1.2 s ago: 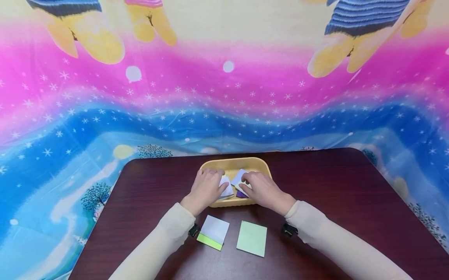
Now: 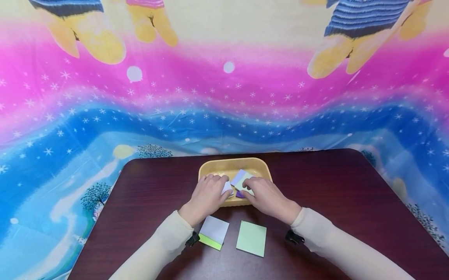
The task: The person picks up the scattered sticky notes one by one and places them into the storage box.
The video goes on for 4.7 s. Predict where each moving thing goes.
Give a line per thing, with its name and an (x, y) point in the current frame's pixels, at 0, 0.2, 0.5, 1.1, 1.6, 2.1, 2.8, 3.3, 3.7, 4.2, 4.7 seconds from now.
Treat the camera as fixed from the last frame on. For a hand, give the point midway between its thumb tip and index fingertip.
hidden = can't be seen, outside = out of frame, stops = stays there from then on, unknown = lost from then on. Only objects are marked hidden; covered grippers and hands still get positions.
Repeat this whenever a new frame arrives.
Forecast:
left hand: (232, 187) (232, 188) (233, 189) (233, 194) (234, 199) (237, 204) (240, 210) (240, 219) (239, 224) stops
right hand: (244, 192) (245, 195) (246, 196) (249, 201) (251, 207) (251, 213) (253, 223) (253, 228) (253, 231) (253, 236) (253, 236)

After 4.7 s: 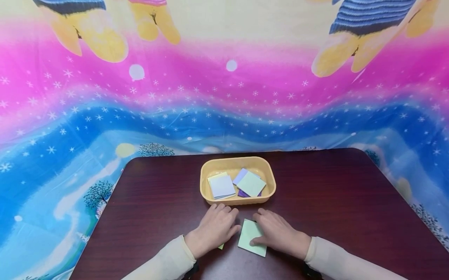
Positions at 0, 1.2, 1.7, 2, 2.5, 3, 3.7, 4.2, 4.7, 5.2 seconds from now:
pale green sticky note pad: (253, 237) (254, 235) (255, 232) (258, 230) (260, 225) (265, 223) (271, 220) (275, 217) (276, 214) (278, 210)
left hand: (239, 224) (238, 224) (236, 224) (237, 223) (239, 222) (240, 222) (244, 221) (246, 220) (248, 219) (251, 217)
right hand: (255, 235) (257, 225) (258, 224) (258, 221) (263, 218) (267, 215) (271, 210) (275, 208) (276, 204) (280, 200)

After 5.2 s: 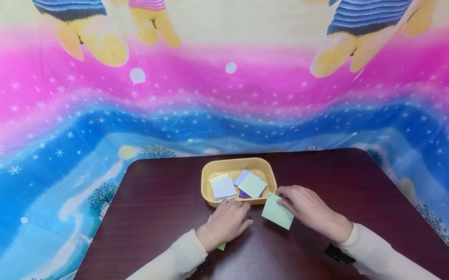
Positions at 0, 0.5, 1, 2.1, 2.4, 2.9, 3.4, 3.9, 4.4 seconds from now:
pale green sticky note pad: (279, 211) (278, 207) (275, 203) (272, 195) (271, 192) (268, 188) (265, 184) (261, 182) (260, 181)
left hand: (252, 218) (252, 217) (251, 211) (247, 204) (246, 201) (242, 197) (241, 193) stops
right hand: (280, 201) (279, 197) (277, 193) (275, 185) (273, 182) (271, 178) (268, 174) (265, 172) (264, 170)

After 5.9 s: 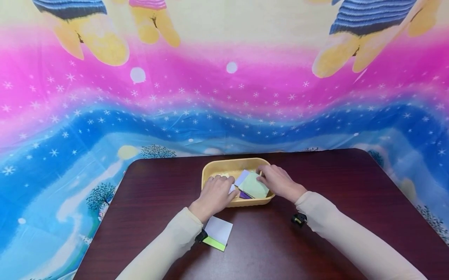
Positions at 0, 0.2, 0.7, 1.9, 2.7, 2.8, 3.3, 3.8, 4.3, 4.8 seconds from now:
left hand: (238, 188) (237, 188) (236, 188) (234, 189) (236, 193) (236, 194) (236, 197) (235, 201) (234, 205) (233, 209)
right hand: (259, 177) (259, 178) (257, 179) (255, 182) (254, 190) (254, 190) (253, 198) (252, 204) (250, 209) (249, 212)

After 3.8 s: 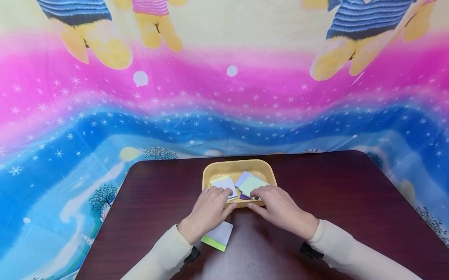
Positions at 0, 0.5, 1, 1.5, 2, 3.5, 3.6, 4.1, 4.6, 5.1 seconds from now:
left hand: (235, 201) (234, 205) (233, 209) (232, 217) (229, 222) (221, 230) (220, 231) (218, 234) (216, 234) (213, 229)
right hand: (252, 204) (250, 210) (249, 212) (249, 217) (249, 219) (240, 232) (240, 232) (240, 232) (239, 231) (239, 228)

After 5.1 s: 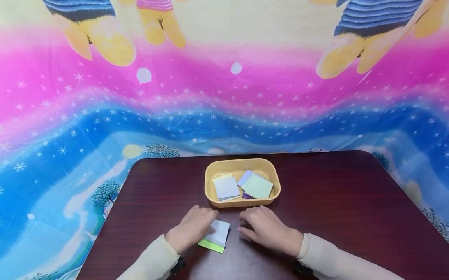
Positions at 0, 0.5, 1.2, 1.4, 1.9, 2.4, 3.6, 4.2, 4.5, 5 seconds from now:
white and lime sticky note pad: (215, 235) (213, 231) (214, 226) (214, 224) (213, 219) (211, 215) (211, 206) (210, 200) (210, 198) (208, 194)
left hand: (216, 228) (214, 225) (215, 222) (215, 220) (215, 216) (212, 212) (212, 201) (211, 195) (210, 193) (209, 188)
right hand: (241, 228) (241, 227) (240, 222) (241, 220) (240, 216) (240, 213) (240, 208) (242, 204) (242, 202) (240, 197)

